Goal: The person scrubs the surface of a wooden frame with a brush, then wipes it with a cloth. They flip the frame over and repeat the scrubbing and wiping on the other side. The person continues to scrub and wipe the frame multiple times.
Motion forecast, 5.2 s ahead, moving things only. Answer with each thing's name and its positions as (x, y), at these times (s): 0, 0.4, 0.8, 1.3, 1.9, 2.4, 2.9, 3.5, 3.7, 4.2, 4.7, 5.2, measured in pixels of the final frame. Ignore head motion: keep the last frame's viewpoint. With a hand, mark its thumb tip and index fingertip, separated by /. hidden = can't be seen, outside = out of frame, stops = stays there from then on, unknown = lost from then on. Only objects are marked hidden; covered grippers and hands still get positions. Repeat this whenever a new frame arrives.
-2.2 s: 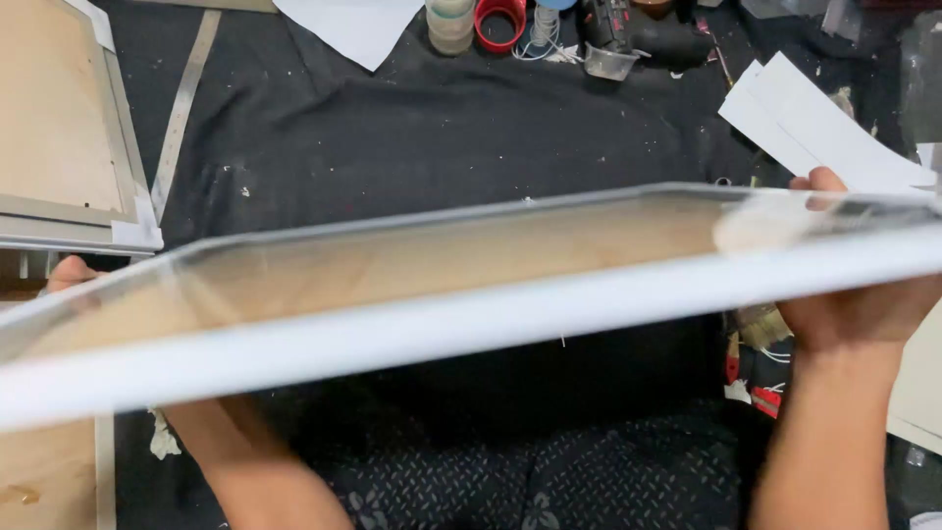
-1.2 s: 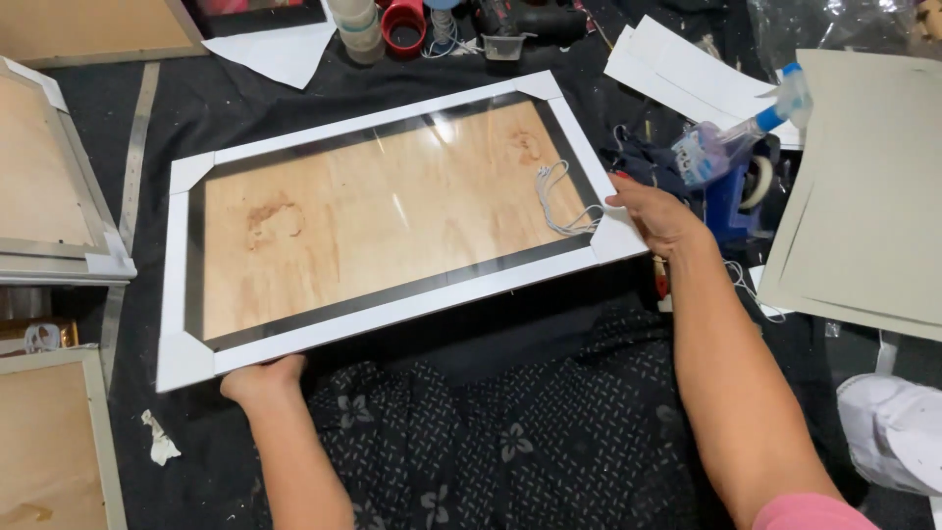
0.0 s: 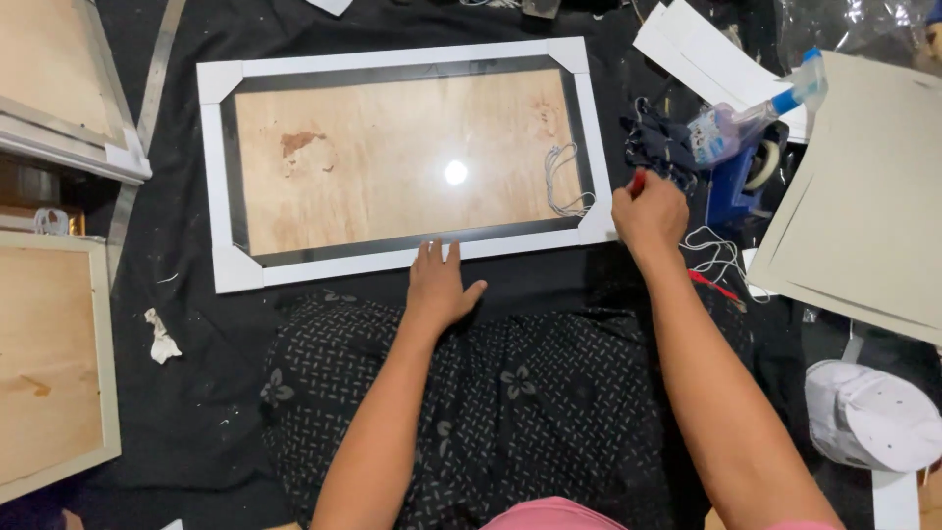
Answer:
brush with red-tipped handle: (639, 185) (382, 244) (313, 230) (7, 279) (86, 124) (248, 57) (533, 63) (446, 17) (527, 55) (552, 104) (564, 227) (422, 256)
left hand: (485, 288)/(453, 244) (555, 320)/(530, 252) (460, 244)/(456, 234) (438, 192)/(405, 158) (402, 179)/(390, 176) (405, 183)/(385, 172) (419, 180)/(405, 172) (397, 175)/(391, 173) (405, 178)/(398, 175) (393, 173)/(384, 176) (425, 211)/(411, 206) (512, 319)/(507, 300)
right hand: (629, 193)/(634, 196) (424, 232)/(426, 235) (407, 218)/(419, 213) (205, 264)/(200, 256) (222, 129)/(225, 133) (327, 51)/(328, 57) (570, 55)/(571, 57) (489, 38)/(486, 39) (570, 80)/(569, 82) (600, 143)/(594, 134) (602, 231)/(599, 217) (466, 245)/(471, 237)

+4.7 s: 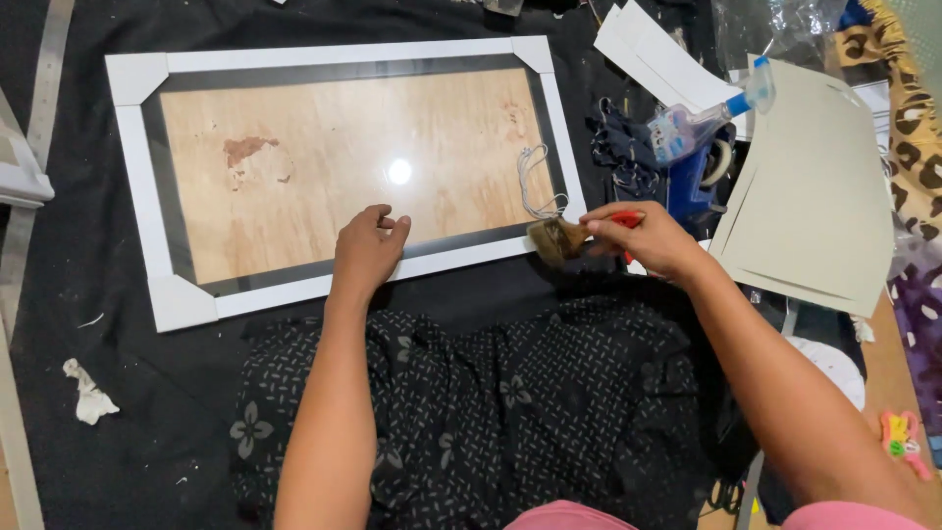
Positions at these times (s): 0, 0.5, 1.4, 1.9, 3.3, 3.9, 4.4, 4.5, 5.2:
brush with red-tipped handle: (577, 233) (452, 257) (357, 232) (340, 249) (498, 143) (433, 123) (453, 128) (340, 144) (587, 46)
left hand: (405, 217)/(385, 211) (502, 323)/(491, 303) (495, 281)/(487, 280) (521, 289)/(504, 247) (480, 251)/(450, 205) (456, 228)/(413, 184) (329, 177)/(288, 162) (327, 189)/(281, 170) (396, 196)/(333, 161)
right hand: (589, 229)/(583, 214) (454, 251)/(456, 242) (342, 247)/(349, 231) (350, 239)/(352, 225) (490, 154)/(488, 147) (440, 127)/(443, 113) (448, 153)/(445, 147) (348, 167)/(347, 162) (580, 52)/(580, 48)

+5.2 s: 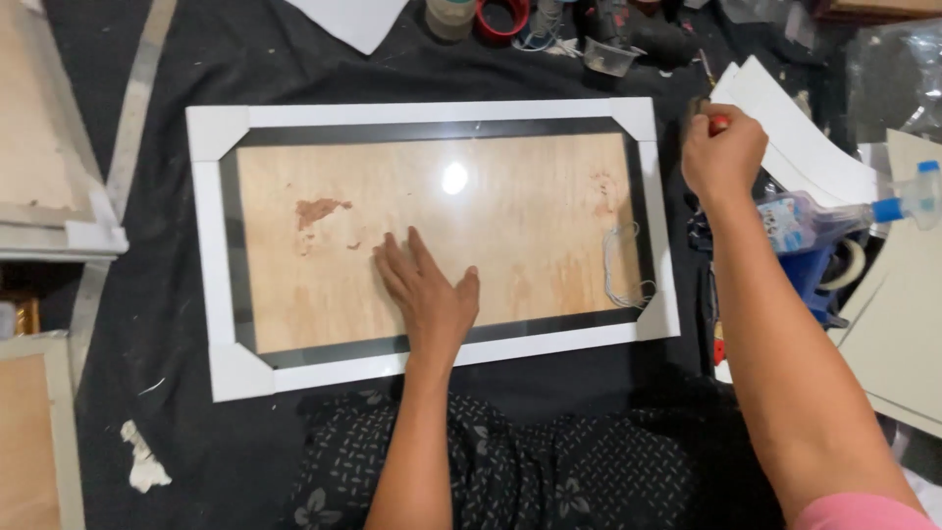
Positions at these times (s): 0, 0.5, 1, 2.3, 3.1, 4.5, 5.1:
brush with red-tipped handle: (706, 118) (194, 154) (223, 213) (748, 268) (770, 335) stops
small navy checked rag: (704, 236) (704, 236) (704, 236) (704, 236) (704, 236) (630, 341) (602, 343)
left hand: (473, 277)/(410, 234) (476, 275)/(404, 236) (491, 275)/(425, 233) (514, 327)/(460, 261) (527, 321)/(470, 257) (579, 340)/(550, 309) (599, 358)/(579, 338)
right hand: (696, 122)/(696, 116) (205, 141)/(202, 137) (228, 238)/(207, 218) (754, 255)/(743, 241) (710, 258)/(728, 272) (659, 345)/(645, 302) (621, 368)/(609, 327)

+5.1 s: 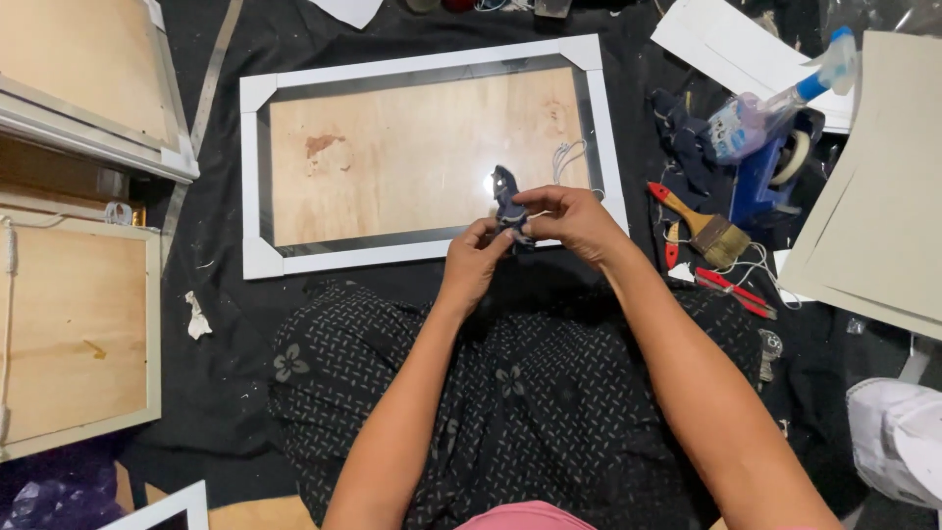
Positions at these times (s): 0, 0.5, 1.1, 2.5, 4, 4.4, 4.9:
small navy checked rag: (511, 209) (491, 233) (506, 218) hidden (732, 240) stops
larger frayed navy checked cloth: (681, 135) (681, 135) (722, 112) (742, 162) (533, 120) (530, 87) (537, 163)
left hand: (516, 228)/(509, 221) (477, 200)/(486, 209) (495, 211)/(486, 218) (702, 79)/(698, 100) (585, 141)/(555, 103) (596, 94)/(583, 54) (600, 199)/(600, 183)
right hand: (528, 230)/(518, 197) (521, 227)/(520, 223) (720, 132)/(770, 117) (803, 142)/(822, 103) (689, 91)/(686, 85) (705, 85)/(690, 83) (717, 97)/(702, 92)

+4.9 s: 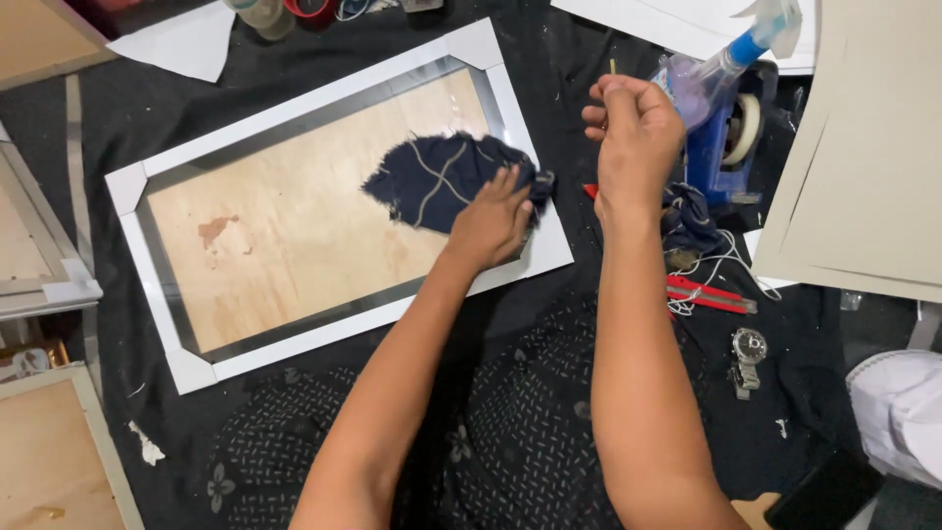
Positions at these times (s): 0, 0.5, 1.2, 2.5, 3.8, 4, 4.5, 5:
larger frayed navy checked cloth: (453, 180) (434, 179) (383, 103) (180, 275) (458, 257) (346, 270) (270, 292) (406, 271)
left hand: (531, 206)/(531, 183) (509, 200)/(490, 160) (441, 106)/(423, 69) (205, 296)/(190, 273) (491, 298)/(474, 255) (383, 302)/(354, 263) (280, 298)/(239, 285) (353, 269)/(351, 232)
right hand: (616, 89)/(599, 83) (590, 109)/(577, 102) (485, 174)/(503, 155) (483, 206)/(509, 163) (502, 191)/(518, 164) (489, 193)/(505, 167) (453, 217)/(461, 190) (416, 263)/(413, 235)

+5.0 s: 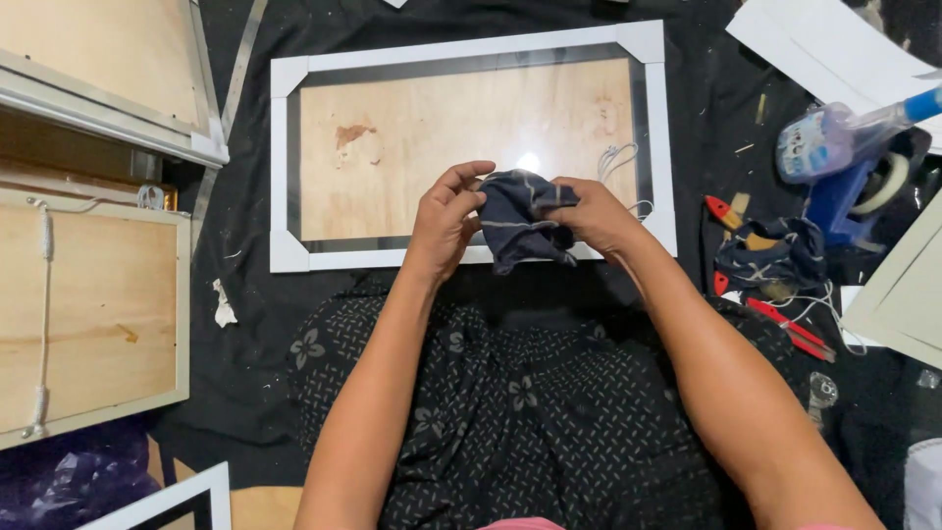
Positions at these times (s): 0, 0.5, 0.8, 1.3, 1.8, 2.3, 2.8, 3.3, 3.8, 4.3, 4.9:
larger frayed navy checked cloth: (523, 216) (546, 211) (565, 211) (316, 201) (524, 182) (492, 160) (376, 191) (587, 180) (312, 154) (530, 112) (420, 92)
left hand: (483, 196)/(490, 165) (490, 194)/(456, 166) (624, 235)/(615, 205) (374, 185)/(340, 170) (605, 168)/(554, 146) (534, 174)/(516, 150) (426, 183)/(389, 170) (626, 210)/(625, 177) (349, 146)/(327, 135) (591, 111)/(564, 94) (462, 97)/(448, 76)
right hand: (533, 213)/(533, 190) (604, 191)/(617, 183) (623, 161)/(648, 157) (605, 165)/(636, 153) (664, 130)/(677, 147) (669, 171)/(670, 154) (653, 173)/(645, 144) (628, 137)/(652, 139) (613, 150)/(655, 134) (649, 129)/(670, 137) (644, 131)/(665, 137)

